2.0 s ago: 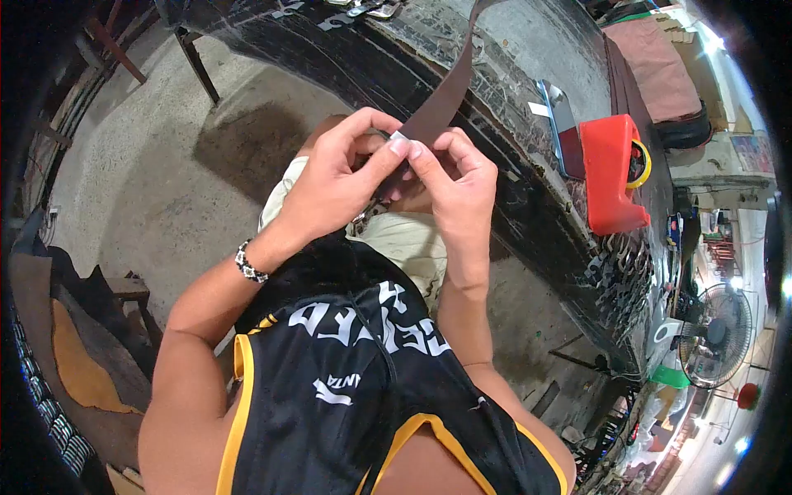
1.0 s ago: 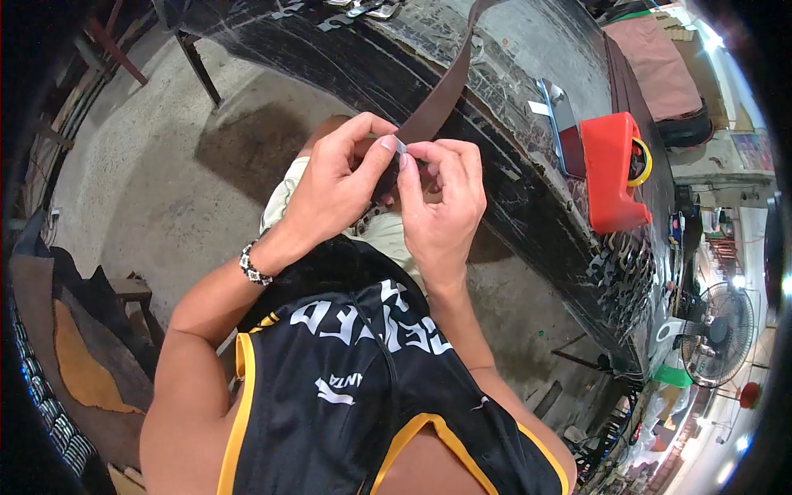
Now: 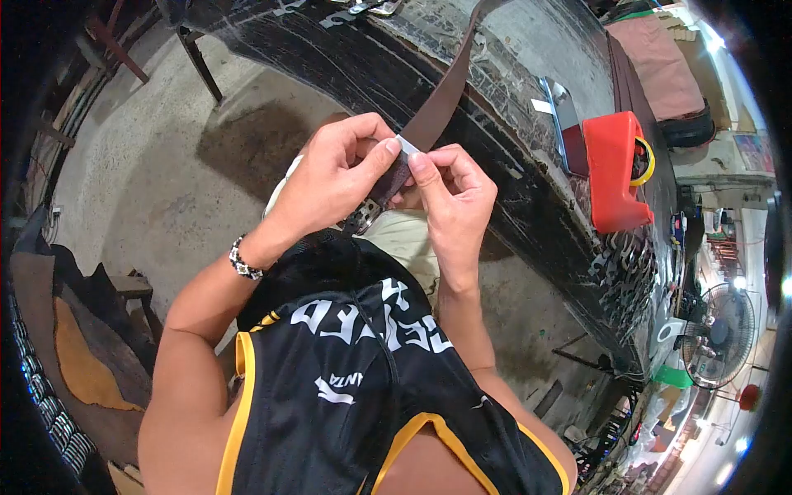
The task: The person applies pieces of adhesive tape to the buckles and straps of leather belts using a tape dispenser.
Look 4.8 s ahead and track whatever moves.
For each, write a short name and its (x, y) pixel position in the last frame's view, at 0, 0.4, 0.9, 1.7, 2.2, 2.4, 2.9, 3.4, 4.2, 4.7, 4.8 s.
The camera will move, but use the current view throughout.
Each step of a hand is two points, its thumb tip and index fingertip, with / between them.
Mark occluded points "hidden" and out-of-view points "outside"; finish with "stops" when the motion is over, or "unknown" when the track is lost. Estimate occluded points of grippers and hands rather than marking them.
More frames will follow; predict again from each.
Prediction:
brown leather belt with buckle: (433, 114) (434, 115) (434, 117) (446, 120) (465, 95) (474, 91) (484, 74) stops
left hand: (397, 144)/(393, 160) (402, 145)/(400, 159) (399, 148)/(395, 163) (405, 165)/(410, 168) (400, 161)/(403, 166) (404, 167)/(406, 171) (399, 165)/(402, 169) (401, 162)/(396, 172) (405, 167)/(406, 173) stops
right hand: (414, 157)/(416, 169) (415, 158)/(416, 170) (418, 156)/(415, 167) (425, 159)/(425, 167) (615, 197)/(606, 194) (676, 212)/(668, 211) (657, 203)/(648, 192) (657, 222)/(647, 220) (651, 222)/(642, 218) stops

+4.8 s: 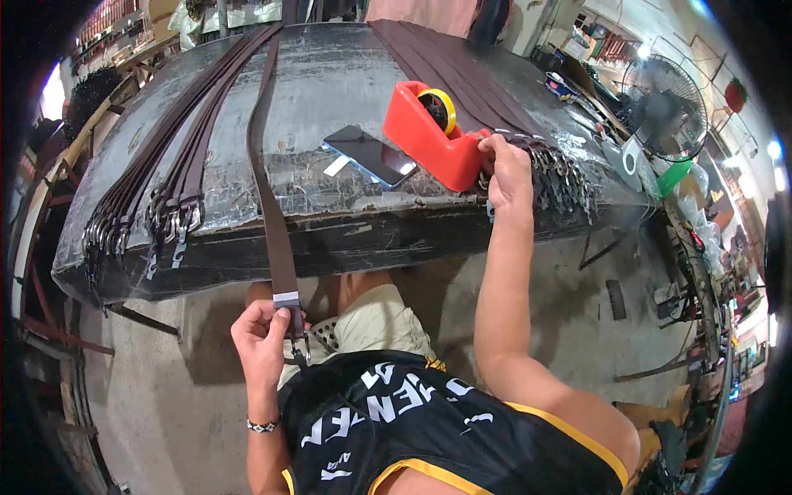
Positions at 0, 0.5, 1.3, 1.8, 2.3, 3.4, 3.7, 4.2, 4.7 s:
brown leather belt with buckle: (269, 204) (270, 213) (276, 260) (274, 278) (274, 278) (271, 271) stops
left hand: (283, 308)/(288, 309) (282, 308)/(288, 310) (282, 310)/(288, 310) (280, 311)/(285, 313) (281, 312)/(283, 316) (277, 312)/(287, 308) (276, 311)/(284, 307) (271, 301)/(277, 305) (258, 299)/(274, 308)
right hand: (484, 140)/(480, 146) (496, 151)/(489, 153) (287, 294)/(276, 276) (279, 304)/(256, 263) (277, 299)/(256, 266) (290, 294)/(276, 237) (288, 286)/(290, 287) (281, 295)/(291, 299) (280, 297)/(290, 301)

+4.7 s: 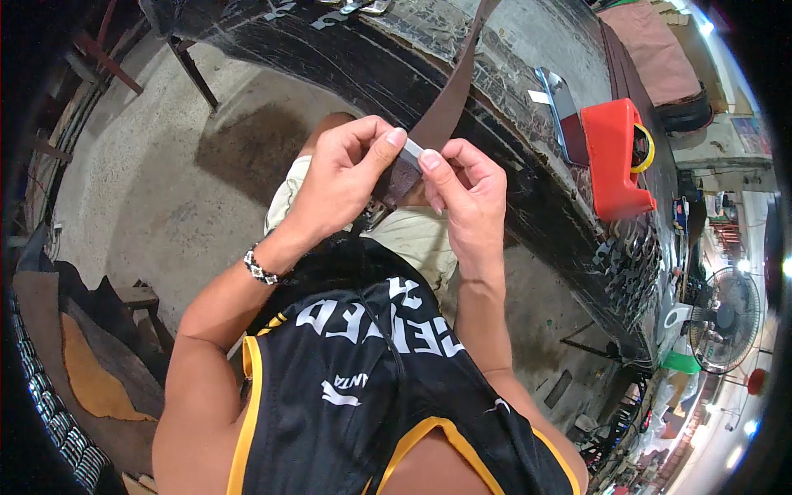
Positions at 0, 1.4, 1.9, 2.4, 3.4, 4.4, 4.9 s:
brown leather belt with buckle: (443, 114) (460, 110) (463, 105) stops
left hand: (399, 133)/(401, 156) (422, 158)/(408, 163) (432, 156)/(417, 160) (435, 160)/(419, 169) (435, 171)/(430, 171) (420, 166)/(414, 168) (428, 161)/(419, 170)
right hand: (426, 153)/(428, 166) (444, 162)/(442, 173) (438, 165)/(437, 170) (445, 161)/(435, 167) (450, 176)/(448, 185) stops

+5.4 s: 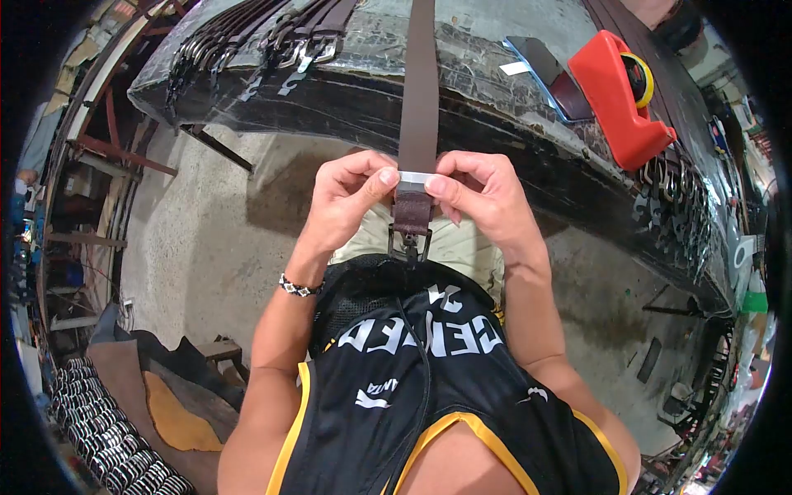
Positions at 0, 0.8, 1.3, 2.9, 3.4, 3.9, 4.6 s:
brown leather belt with buckle: (420, 109) (419, 109) (428, 104) hidden hidden (699, 206) (730, 247)
left hand: (389, 173)/(397, 182) (382, 185)/(422, 222) (401, 183)/(382, 191) unknown
right hand: (428, 183)/(431, 192) (431, 184)/(424, 197) (463, 147)/(437, 139) unknown

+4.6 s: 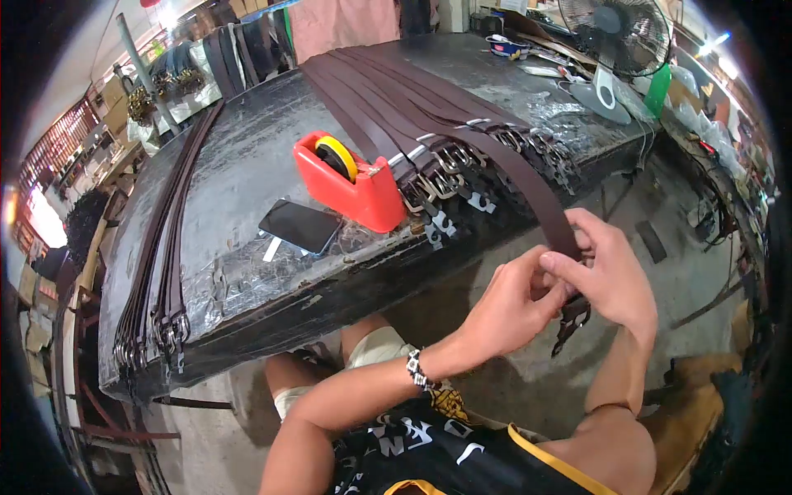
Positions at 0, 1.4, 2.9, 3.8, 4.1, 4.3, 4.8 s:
brown leather belt with buckle: (510, 161) (418, 104) (421, 111) hidden hidden hidden hidden
left hand: (570, 284)/(561, 277) (316, 376)/(319, 371) (281, 383)/(285, 386) (278, 379)/(284, 379) (277, 379)/(284, 378) stops
right hand: (548, 256)/(555, 232) (482, 126)/(497, 121) (474, 146)/(487, 132) (271, 231)/(277, 203) (273, 245)/(274, 207) (264, 244)/(257, 218) (256, 295)/(253, 272)

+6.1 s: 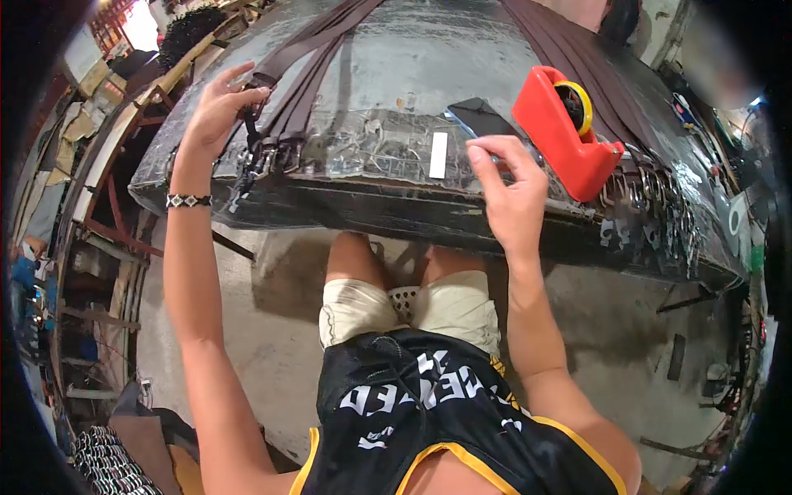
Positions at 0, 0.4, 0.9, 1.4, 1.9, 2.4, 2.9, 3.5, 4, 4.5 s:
brown leather belt with buckle: (297, 47) (367, 112) (357, 87) (364, 87) stops
long white paper strip: hidden hidden hidden hidden (139, 170) (140, 166) (142, 165) (137, 173) (130, 184) (384, 219)
left hand: (264, 90)/(259, 69) (371, 200)/(346, 149) (357, 212)/(334, 165) (131, 166)/(126, 162) (141, 179)/(140, 177) (143, 172)/(140, 171) (143, 174)/(141, 174) (138, 175)/(137, 173) (123, 197)/(114, 191) (368, 240)/(351, 210)
right hand: (478, 151)/(476, 147) (425, 181)/(425, 152) (345, 170)/(340, 145) (347, 174)/(338, 147) (350, 172)/(341, 146) (350, 173)/(343, 144) (351, 172)/(344, 144) (346, 172)/(343, 145) (351, 172)/(342, 140) (389, 235)/(388, 221)

